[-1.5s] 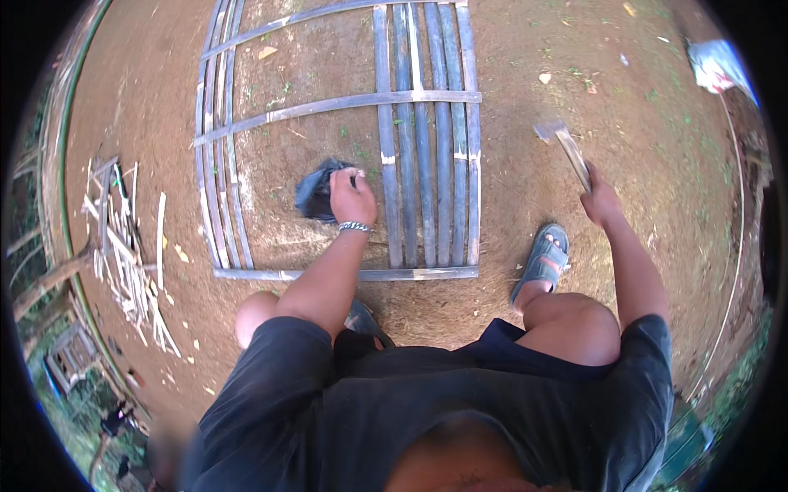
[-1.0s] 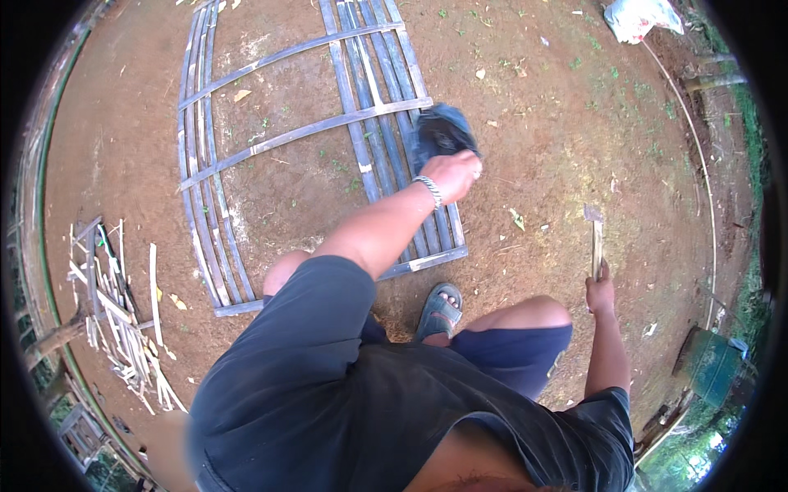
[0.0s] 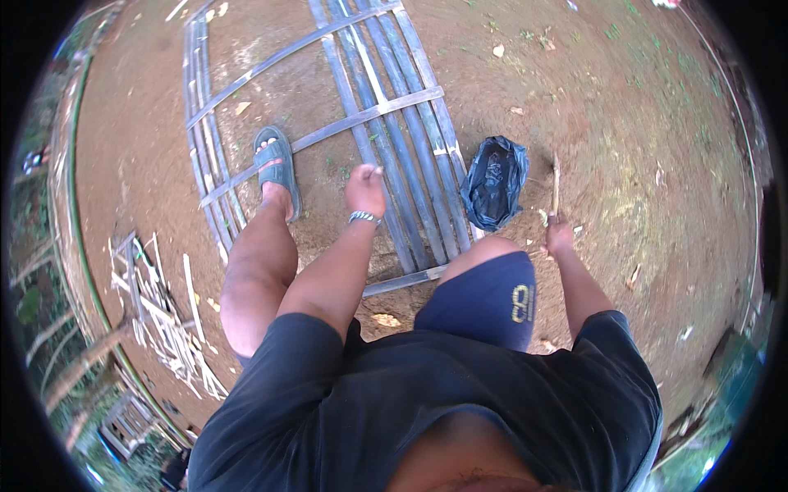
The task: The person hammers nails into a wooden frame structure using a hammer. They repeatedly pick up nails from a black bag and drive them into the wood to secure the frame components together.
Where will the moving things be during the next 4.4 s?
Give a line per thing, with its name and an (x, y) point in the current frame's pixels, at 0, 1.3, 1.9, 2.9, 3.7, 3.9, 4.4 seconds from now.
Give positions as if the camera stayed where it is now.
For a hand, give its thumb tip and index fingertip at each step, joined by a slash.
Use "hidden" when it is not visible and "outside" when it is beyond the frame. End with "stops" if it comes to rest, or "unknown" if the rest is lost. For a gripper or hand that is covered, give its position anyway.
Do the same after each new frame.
wooden-handled hatchet: (555, 187) (448, 136) (454, 137) (447, 138) (447, 133) (445, 131) (441, 127)
left hand: (378, 169)/(375, 169) (425, 101)/(424, 99) stops
right hand: (551, 210)/(558, 207) (426, 174)/(439, 165) (432, 172)/(445, 163) (431, 177)/(446, 166) (433, 173)/(448, 160) (432, 171)/(447, 158) (434, 167)/(448, 149)

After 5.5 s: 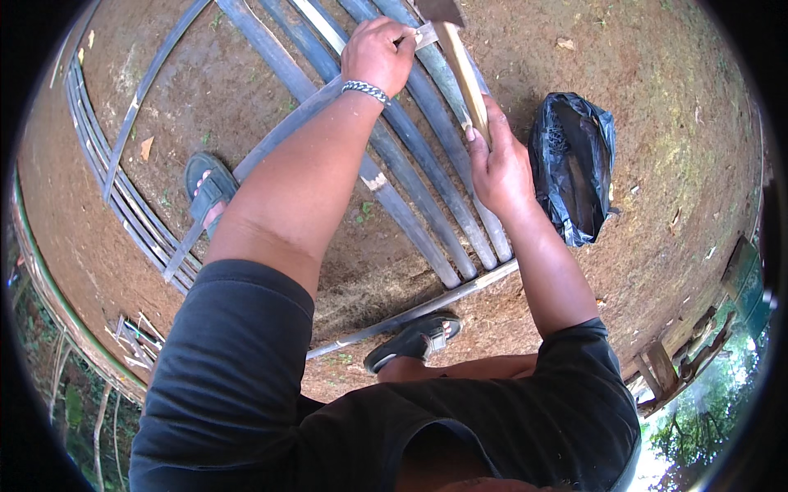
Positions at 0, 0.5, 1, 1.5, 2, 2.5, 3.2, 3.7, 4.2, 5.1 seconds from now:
wooden-handled hatchet: (458, 59) (453, 64) (455, 65) (461, 60) (467, 57) (456, 60) (467, 63) (507, 51) (462, 71) (497, 73)
left hand: (411, 36)/(409, 34) (411, 37)/(410, 36) (409, 39)/(410, 41) (409, 40)/(410, 42) (407, 40)/(409, 34) (389, 16)/outside stops
right hand: (472, 132)/(482, 94) (472, 135)/(481, 97) (472, 140)/(484, 98) (473, 140)/(486, 99) (480, 136)/(493, 98) (481, 136)/(487, 94) (494, 136)/(498, 93) (496, 134)/(506, 90) (490, 143)/(493, 105) (491, 133)/(498, 99)

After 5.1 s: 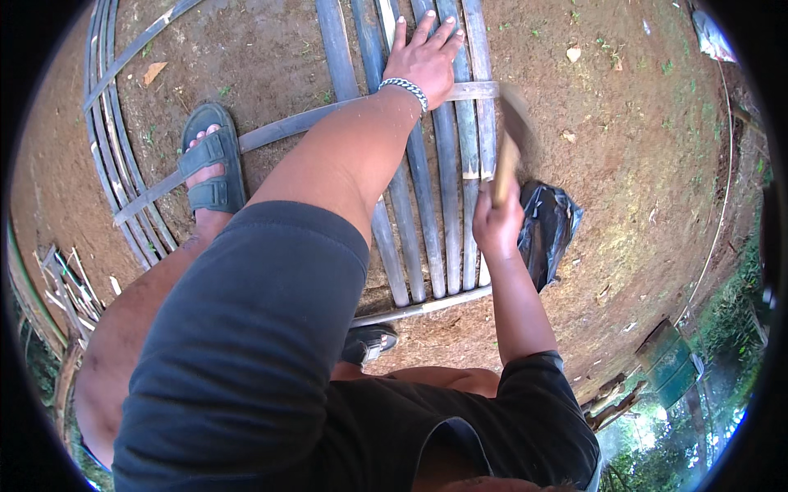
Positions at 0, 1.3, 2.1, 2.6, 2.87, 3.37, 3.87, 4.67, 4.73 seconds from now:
wooden-handled hatchet: (510, 145) (486, 132) (533, 172) (573, 320) (562, 344) (553, 332) (553, 309) (507, 247) (506, 247)
small metal nail: hidden hidden hidden hidden hidden hidden (506, 202) (428, 126) (430, 120)
left hand: (446, 59)/(457, 29) (441, 60)/(455, 31) (440, 56)/(451, 27) (511, 221)/(510, 218) (515, 209)/(514, 204) (511, 197)/(505, 193) (498, 198)/(501, 194) (419, 140)/(422, 131) (424, 125)/(427, 117)
right hand: (484, 190)/(501, 166) (480, 182)/(487, 176) (492, 229)/(495, 221) (519, 337)/(524, 332) (511, 356)/(515, 351) (501, 353)/(504, 348) (499, 338)/(502, 332) (467, 301)/(469, 293) (465, 300)/(468, 292)

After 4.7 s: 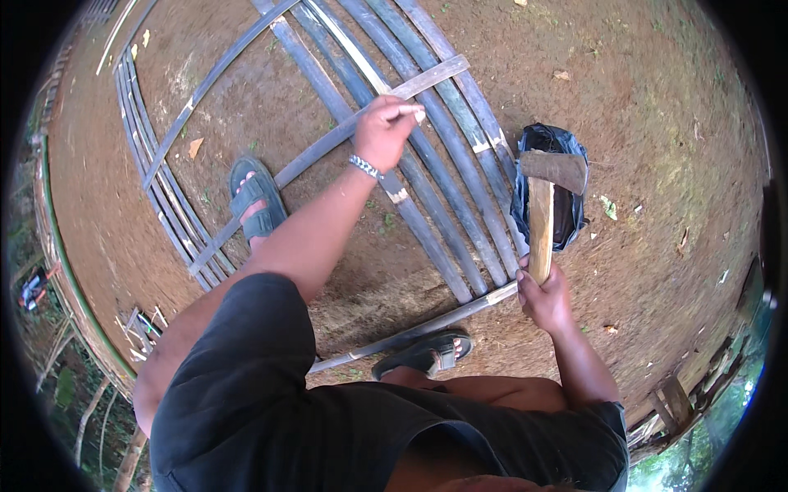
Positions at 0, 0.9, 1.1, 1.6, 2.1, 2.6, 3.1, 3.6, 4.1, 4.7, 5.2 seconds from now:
wooden-handled hatchet: (544, 207) (474, 126) (460, 116) (460, 113) (448, 117) (467, 112) (454, 113) (472, 106) (457, 110) (451, 114) (495, 88)
small metal nail: (422, 112) (420, 86) (421, 85) (421, 85) (423, 86) (422, 87) (423, 88) (426, 86) hidden hidden hidden
left hand: (418, 118)/(418, 110) (416, 90)/(413, 85) (419, 89)/(416, 86) (418, 88)/(417, 86) (418, 89)/(417, 88) (418, 89)/(416, 88) (418, 91)/(415, 90) (415, 89)/(417, 82) (395, 73)/(398, 45) stops
right hand: (519, 275)/(521, 266) (474, 195)/(482, 180) (466, 176)/(478, 153) (460, 176)/(473, 147) (460, 173)/(471, 143) (463, 172)/(474, 140) (463, 170)/(474, 139) (474, 167)/(485, 137) (469, 167)/(477, 134) (471, 169)/(480, 139) (479, 159)/(495, 127)

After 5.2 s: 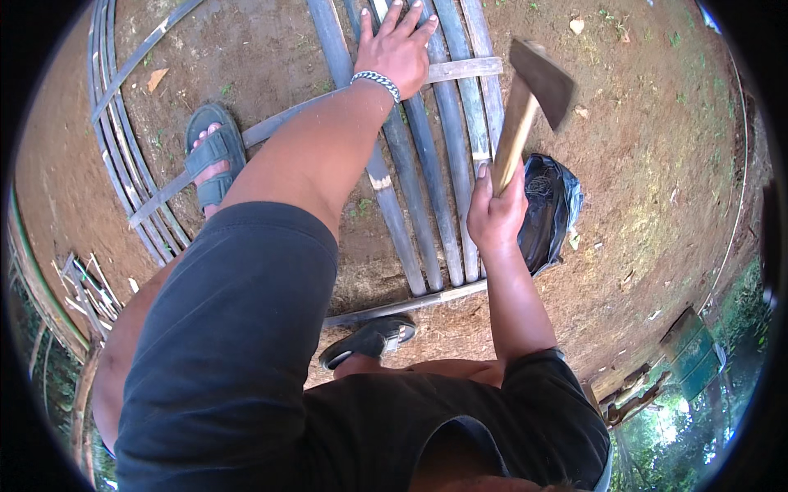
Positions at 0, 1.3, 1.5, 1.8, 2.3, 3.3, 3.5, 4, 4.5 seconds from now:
wooden-handled hatchet: (524, 111) (485, 115) (494, 121) (514, 130) (489, 117) (504, 123) (511, 123) (514, 122) (584, 161)
right hand: (482, 174)/(508, 149) (471, 181)/(489, 155) (474, 180)/(493, 153) (477, 178)/(495, 148) (476, 175)/(491, 150) (480, 177)/(496, 157) (477, 176)/(494, 156) (466, 175)/(480, 156) (527, 196)/(541, 181)

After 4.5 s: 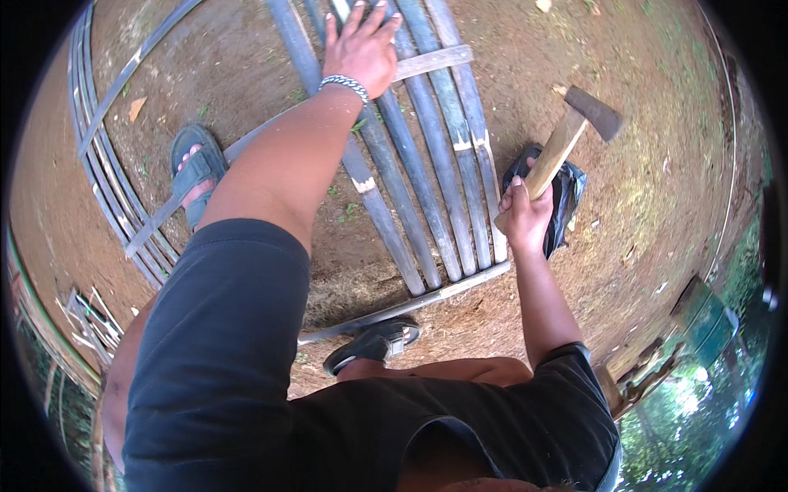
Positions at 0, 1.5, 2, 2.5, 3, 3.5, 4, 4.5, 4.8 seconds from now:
wooden-handled hatchet: (568, 135) (555, 280) (553, 260) (552, 253) (514, 205) (473, 171) (456, 131) (444, 100) (447, 101)
left hand: (388, 41)/(392, 15) (511, 158)/(505, 153) (507, 164)/(501, 158) (517, 174)/(515, 168) (404, 61)/(401, 56) (400, 62)/(401, 57) (403, 67)/(403, 62) stops
right hand: (513, 178)/(526, 161) (510, 313)/(520, 295) (508, 302)/(516, 283) (506, 295)/(515, 275) (478, 276)/(484, 250) (449, 252)/(452, 225) (449, 204)/(462, 180) (440, 166)/(458, 137) (439, 166)/(456, 136)

